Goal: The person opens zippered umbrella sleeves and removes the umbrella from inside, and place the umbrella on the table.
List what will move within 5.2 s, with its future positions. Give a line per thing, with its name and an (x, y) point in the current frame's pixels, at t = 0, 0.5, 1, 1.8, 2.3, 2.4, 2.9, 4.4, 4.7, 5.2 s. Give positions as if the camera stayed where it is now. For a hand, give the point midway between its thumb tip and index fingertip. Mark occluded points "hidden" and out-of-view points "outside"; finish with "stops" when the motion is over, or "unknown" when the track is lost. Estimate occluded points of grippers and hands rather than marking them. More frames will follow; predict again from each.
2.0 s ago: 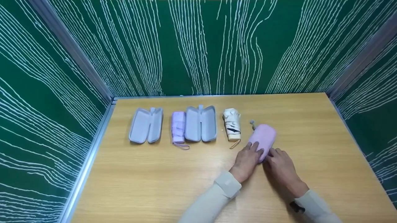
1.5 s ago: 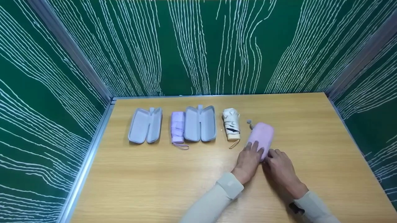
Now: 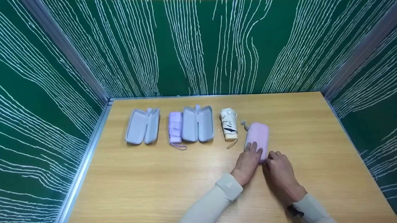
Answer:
pink zippered umbrella case: (257, 141) (257, 141) (258, 141) (259, 143) (260, 143) (259, 143) (260, 143) (262, 147) stops
left hand: (265, 151) (266, 151) (268, 151) (269, 151) (272, 151) (272, 151) (274, 151) stops
right hand: (274, 160) (273, 161) (273, 161) (281, 165) (281, 165) (281, 165) (282, 163) (291, 166) stops

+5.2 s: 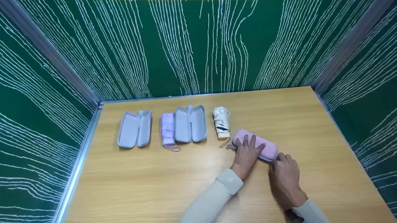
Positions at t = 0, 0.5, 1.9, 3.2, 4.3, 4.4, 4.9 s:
right hand: (282, 163) (279, 160) (276, 159) (264, 155) (272, 148) stops

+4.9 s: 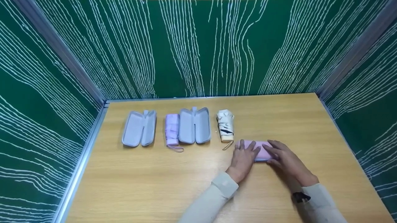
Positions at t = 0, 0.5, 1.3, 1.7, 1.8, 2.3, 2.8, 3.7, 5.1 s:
right hand: (273, 152) (274, 151) (274, 152) (273, 154) (273, 155) (271, 158) (271, 160) (264, 161) (275, 161)

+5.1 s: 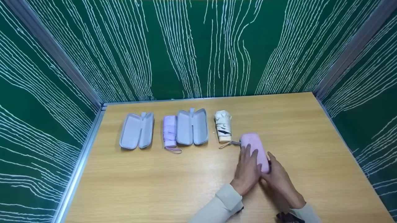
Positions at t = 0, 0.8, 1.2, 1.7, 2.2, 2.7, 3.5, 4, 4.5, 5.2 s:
pink zippered umbrella case: (255, 153) (255, 153) (254, 152) (253, 152) (252, 153) (252, 153) (251, 153) (248, 153) stops
left hand: (265, 156) (269, 158) (267, 157) (267, 156) (267, 156) (262, 157) (254, 155) (248, 154) (243, 154) (243, 153)
right hand: (272, 161) (274, 164) (273, 164) (271, 164) (273, 160) (274, 160) (275, 160) (269, 156) (261, 154) (260, 151)

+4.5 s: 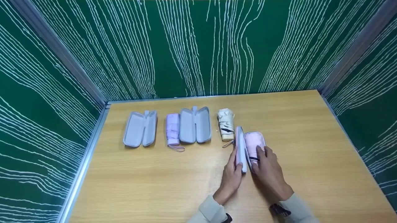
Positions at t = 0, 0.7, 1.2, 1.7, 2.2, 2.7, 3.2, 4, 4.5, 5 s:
pink zippered umbrella case: (249, 151) (249, 150) (249, 149) (250, 148) (251, 147) (251, 147) (251, 145) (253, 137) (253, 132) (255, 129)
pink folded umbrella: (255, 152) (255, 151) (255, 150) (258, 148) (258, 146) (260, 142) (265, 136) (281, 127) stops
left hand: (246, 152) (245, 151) (247, 150) (247, 149) (247, 148) (246, 147) (246, 144) (247, 137) (248, 132) (249, 129)
right hand: (264, 153) (263, 149) (263, 147) (268, 146) (269, 144) (270, 140) (276, 136) (290, 126) stops

